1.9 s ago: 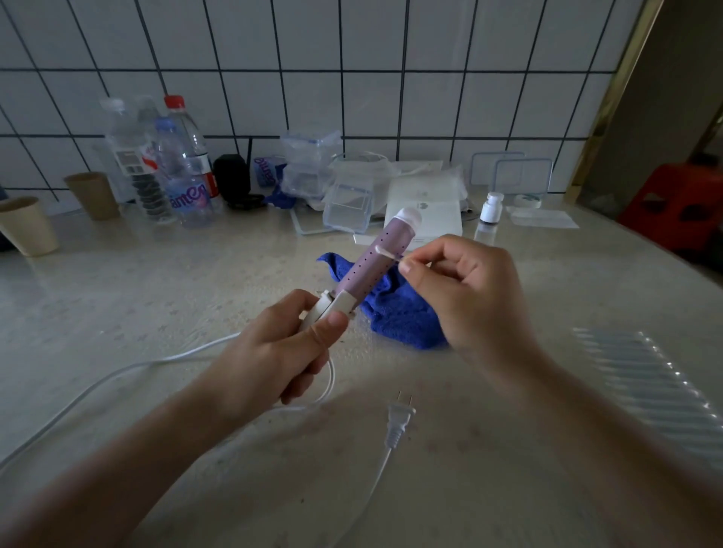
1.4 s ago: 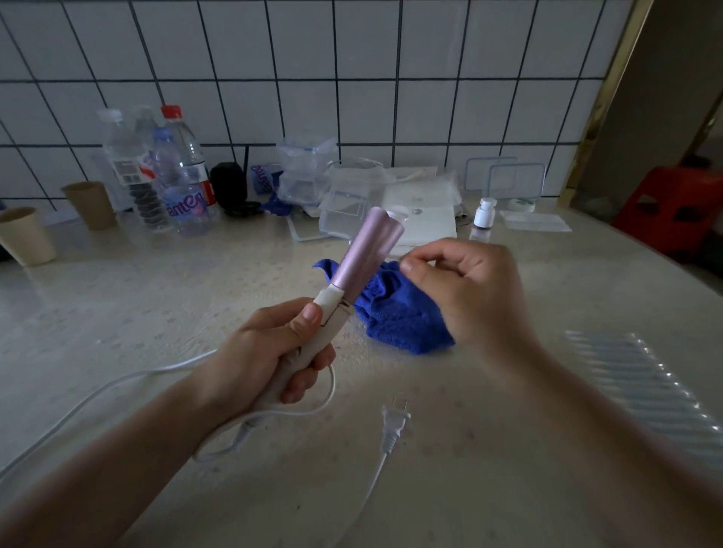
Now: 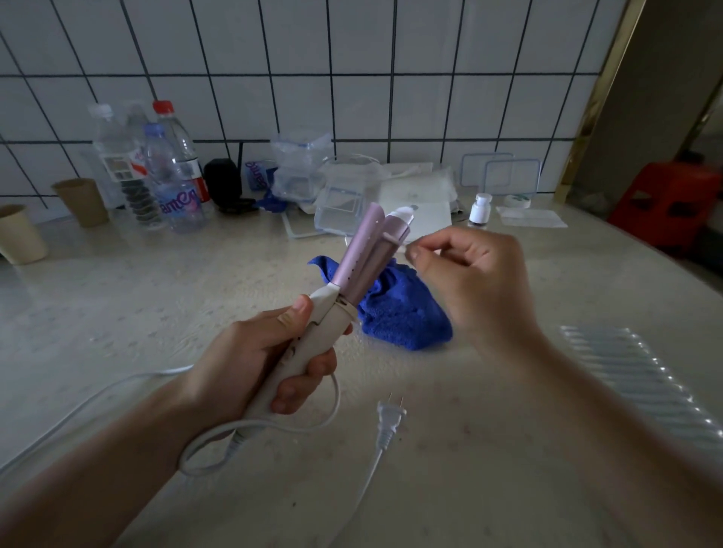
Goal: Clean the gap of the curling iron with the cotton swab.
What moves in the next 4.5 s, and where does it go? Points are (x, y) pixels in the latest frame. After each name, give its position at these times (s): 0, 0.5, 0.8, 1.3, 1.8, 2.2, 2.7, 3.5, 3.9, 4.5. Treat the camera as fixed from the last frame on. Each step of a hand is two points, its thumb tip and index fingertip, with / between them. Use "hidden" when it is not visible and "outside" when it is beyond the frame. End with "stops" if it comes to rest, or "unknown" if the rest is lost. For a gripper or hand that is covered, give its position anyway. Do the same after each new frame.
pink and white curling iron with cord: (328, 313) (328, 315) (327, 314) (331, 314) (327, 306) (328, 311) (323, 305) (285, 282) (264, 274) (250, 269)
cotton swab: (403, 244) (415, 235) (379, 274) (396, 261) hidden hidden hidden (405, 240) (398, 245) (391, 248)
left hand: (310, 304)/(350, 335) (309, 302)/(356, 337) (307, 301)/(351, 337) (316, 308)/(333, 338) (326, 314)/(325, 324) (329, 319)/(333, 319) (322, 315)/(324, 322) (257, 259)/(318, 291) (245, 252)/(303, 281) (242, 250)/(300, 275)
right hand: (411, 249)/(409, 258) (424, 238)/(420, 247) (386, 276)/(383, 285) (399, 263)/(398, 274) (389, 267)/(384, 272) (408, 248)/(408, 258) (380, 274)/(375, 279) (410, 248)/(408, 257) (406, 251)/(401, 258) (401, 253)/(393, 263)

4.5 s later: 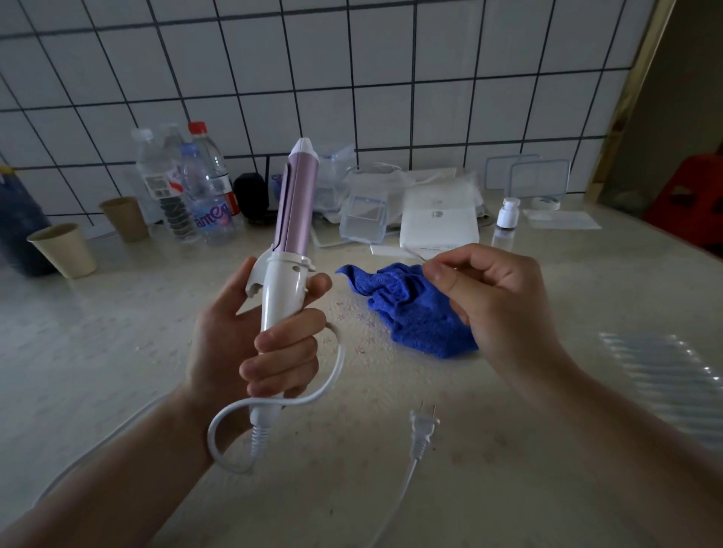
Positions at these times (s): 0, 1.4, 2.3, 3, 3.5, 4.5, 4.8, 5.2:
pink and white curling iron with cord: (286, 280) (352, 305) (360, 316) (365, 319) (363, 317) stops
cotton swab: (421, 258) (422, 263) (439, 258) (429, 267) (410, 287) (426, 267) (437, 256) (426, 269)
left hand: (277, 262)/(334, 286) (338, 304)/(363, 324) (348, 318)/(361, 342) (359, 323)/(363, 351) (356, 322)/(364, 337) (353, 321)/(358, 337) (351, 318)/(357, 337) (355, 323)/(362, 338)
right hand: (431, 262)/(424, 272) (435, 266)/(436, 280) (446, 261)/(449, 274) (436, 271)/(437, 285) (410, 289)/(410, 297) (434, 270)/(428, 275) (448, 257)/(440, 262) (430, 272)/(427, 282)

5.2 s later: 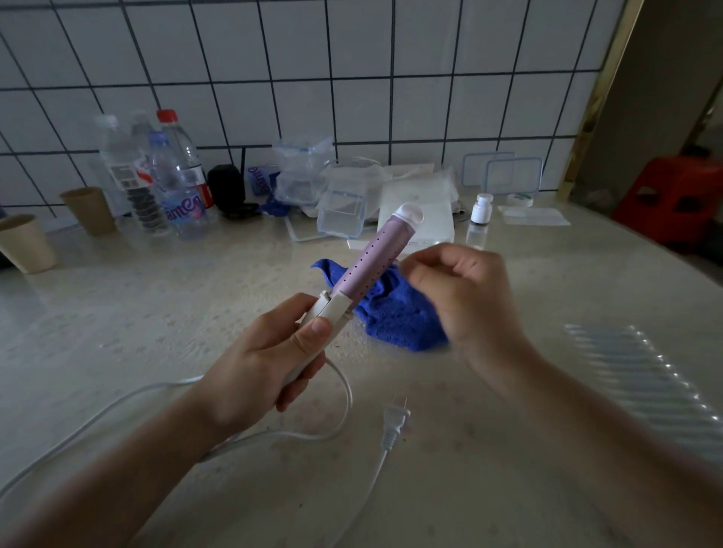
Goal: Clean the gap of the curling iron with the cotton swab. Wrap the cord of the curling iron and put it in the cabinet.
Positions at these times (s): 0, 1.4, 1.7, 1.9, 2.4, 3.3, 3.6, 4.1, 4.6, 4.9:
pink and white curling iron with cord: (331, 308) (330, 309) (332, 308) (327, 305) (328, 307) (265, 373) (278, 397) (332, 376) (316, 323) (311, 294)
cotton swab: (398, 262) (382, 295) (396, 273) (364, 296) (394, 254) (455, 401) (476, 502) stops
left hand: (325, 316)/(334, 331) (321, 312)/(330, 330) (325, 312)/(335, 334) (320, 308)/(331, 329) (320, 313)/(327, 328) (255, 410)/(267, 366) (257, 430)/(264, 382) (290, 406)/(288, 357) (232, 357)/(221, 369) (228, 341)/(220, 356)
right hand: (402, 266)/(398, 275) (383, 285)/(383, 294) (399, 269)/(395, 274) (377, 288)/(374, 296) (417, 255)/(413, 259) (459, 394)/(460, 392) (472, 382)/(465, 374) (311, 422)/(329, 350) (269, 441)/(250, 460) (171, 536)/outside

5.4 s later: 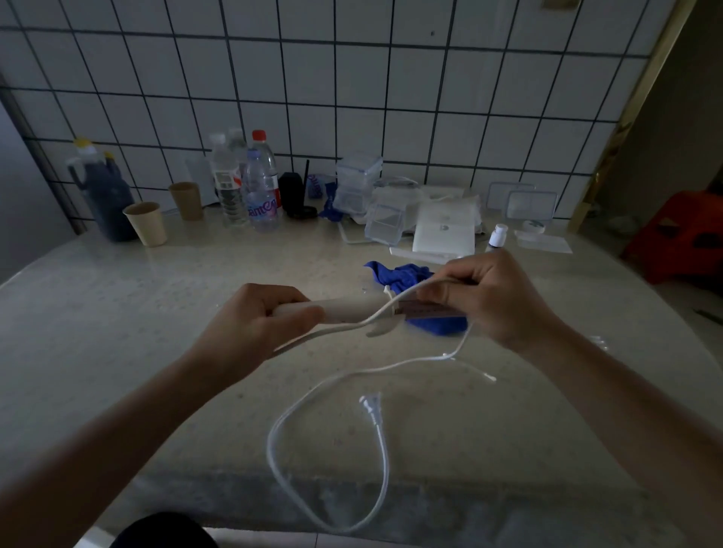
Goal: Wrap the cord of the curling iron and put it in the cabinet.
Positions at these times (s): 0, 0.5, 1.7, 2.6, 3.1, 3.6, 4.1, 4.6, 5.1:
pink and white curling iron with cord: (371, 310) (372, 336) (366, 272) (353, 281) (349, 317) (338, 320) (330, 298) (345, 321) (364, 365)
left hand: (320, 310)/(319, 325) (307, 318)/(311, 336) (298, 274)/(318, 296) (276, 274)/(299, 288) (287, 295)/(290, 313) (291, 303)/(289, 323) (259, 291)/(279, 310) (266, 298)/(279, 319) (306, 317)/(309, 340)
right hand: (418, 284)/(416, 289) (439, 276)/(433, 290) (394, 316)/(400, 347) (406, 301)/(405, 322) (395, 294)/(409, 303) (364, 397)/(383, 401) (372, 363)/(389, 391) (401, 332)/(408, 350) (392, 382)/(395, 385)

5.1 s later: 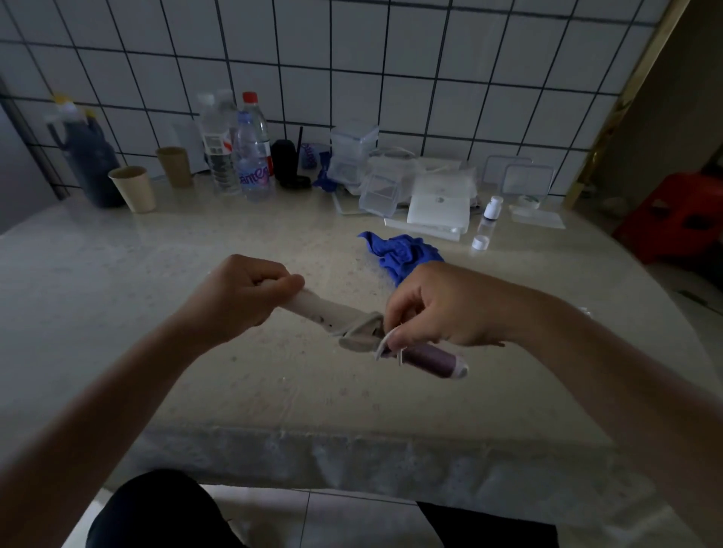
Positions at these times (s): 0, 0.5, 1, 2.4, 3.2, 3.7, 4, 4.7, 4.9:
pink and white curling iron with cord: (357, 327) (393, 293) (439, 297) (444, 337) (238, 138) outside hidden hidden hidden
left hand: (300, 279)/(302, 302) (325, 297)/(334, 322) (395, 332)/(403, 360) (335, 373)/(313, 333) outside unknown
right hand: (384, 343)/(387, 345) (423, 306)/(422, 282) (432, 281)/(437, 269) (426, 350)/(436, 320) (209, 144)/(222, 146) outside unknown

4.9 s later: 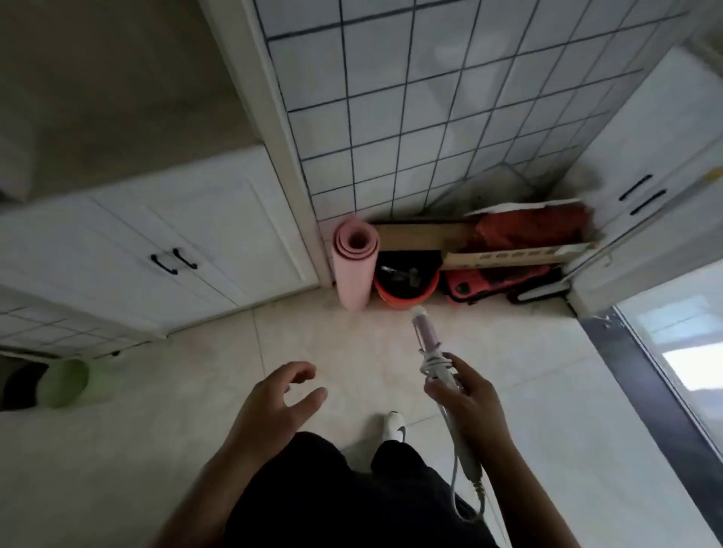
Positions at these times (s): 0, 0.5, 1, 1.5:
pink and white curling iron with cord: (444, 382) (315, 275) (167, 193) (146, 129)
left hand: (323, 392)/(320, 374) (187, 295)/(187, 285) (56, 202)/(65, 198) (104, 180)/(93, 162)
right hand: (432, 391)/(428, 364) (303, 284)/(305, 266) (160, 211)/(159, 188) (140, 134)/(135, 123)

